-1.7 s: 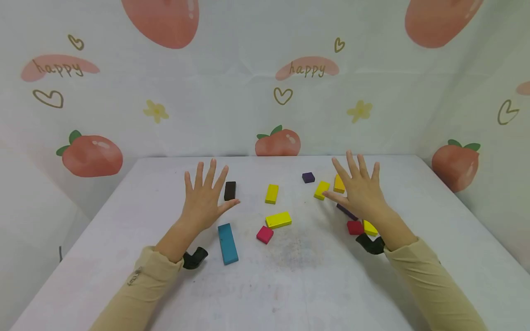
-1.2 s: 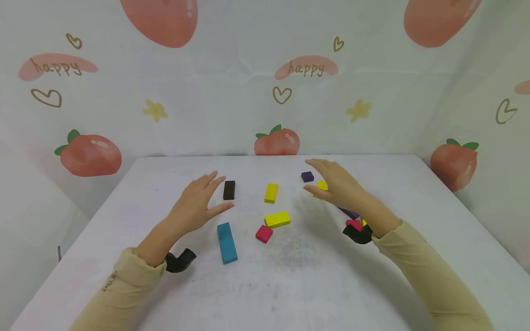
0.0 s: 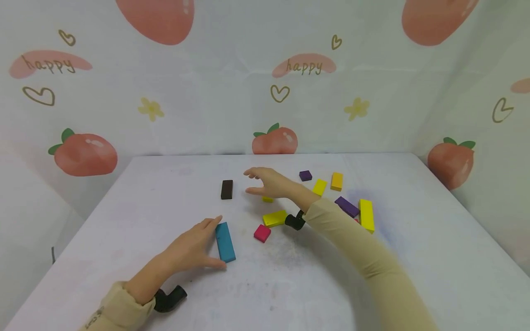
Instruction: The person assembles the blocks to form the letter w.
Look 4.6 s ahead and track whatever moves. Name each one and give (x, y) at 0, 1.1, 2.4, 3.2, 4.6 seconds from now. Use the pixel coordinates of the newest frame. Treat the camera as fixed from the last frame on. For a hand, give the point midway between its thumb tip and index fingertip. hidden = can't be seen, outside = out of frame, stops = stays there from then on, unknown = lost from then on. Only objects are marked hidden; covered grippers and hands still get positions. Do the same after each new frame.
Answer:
long teal block: (225, 242) (230, 232) (239, 227) stops
dark brown block: (227, 189) (227, 189) (226, 189) (228, 193) (228, 201)
left hand: (220, 243) (226, 235) (235, 229) stops
right hand: (243, 184) (226, 185) (225, 188) (225, 192) (228, 201)

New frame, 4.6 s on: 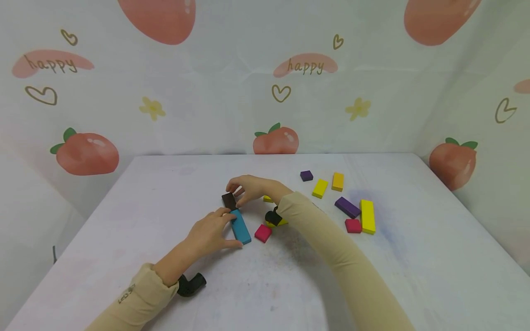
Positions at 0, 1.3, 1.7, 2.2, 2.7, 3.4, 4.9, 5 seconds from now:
right hand: (229, 200) (240, 195) (254, 208) (261, 226) (261, 231) (260, 235) (258, 248) (259, 248)

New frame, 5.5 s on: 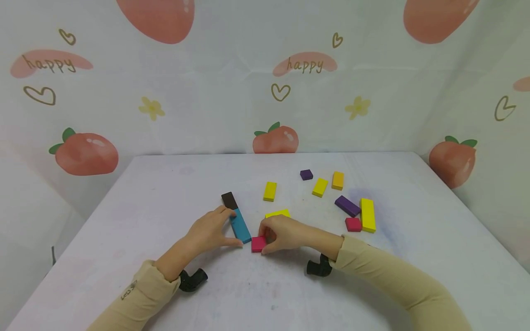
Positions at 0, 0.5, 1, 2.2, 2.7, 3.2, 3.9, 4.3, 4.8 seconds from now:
yellow rectangular block: (277, 214) (277, 214) (277, 214) (277, 214) (276, 217) (274, 217) (278, 217) (275, 221) (273, 225)
right hand: (258, 248) (258, 248) (258, 246) (277, 213) (271, 217) (270, 217) (272, 217) (270, 222) (266, 226)

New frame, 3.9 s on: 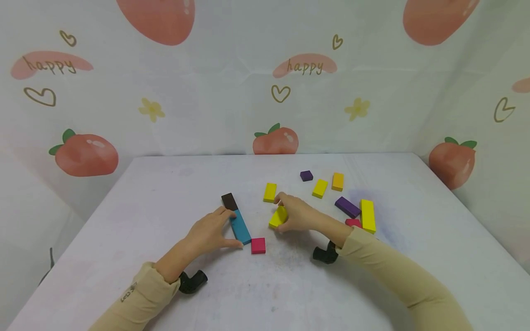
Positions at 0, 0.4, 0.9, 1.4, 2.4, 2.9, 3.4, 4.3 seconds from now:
yellow rectangular block: (278, 218) (276, 222) (273, 226) stops
right hand: (272, 218) (270, 223) (266, 227) (266, 229) (265, 230) (265, 230) (274, 214) (277, 195)

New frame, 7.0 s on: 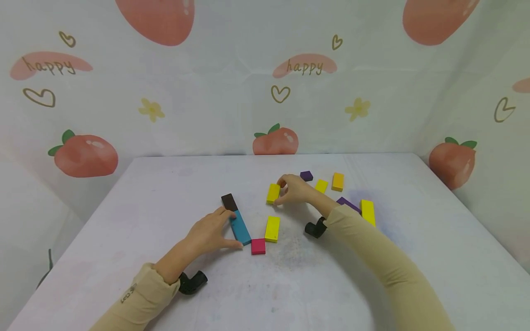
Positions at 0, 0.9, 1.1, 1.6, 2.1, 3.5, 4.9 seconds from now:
yellow rectangular block: (273, 194) (277, 199) (277, 203) (277, 205) stops
right hand: (273, 195) (277, 201) (277, 203) stops

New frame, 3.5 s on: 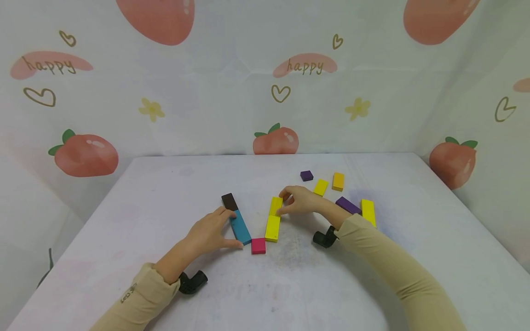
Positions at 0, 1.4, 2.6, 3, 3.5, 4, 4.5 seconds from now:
right hand: (276, 207) (277, 206) (308, 173) (308, 172) (306, 175) stops

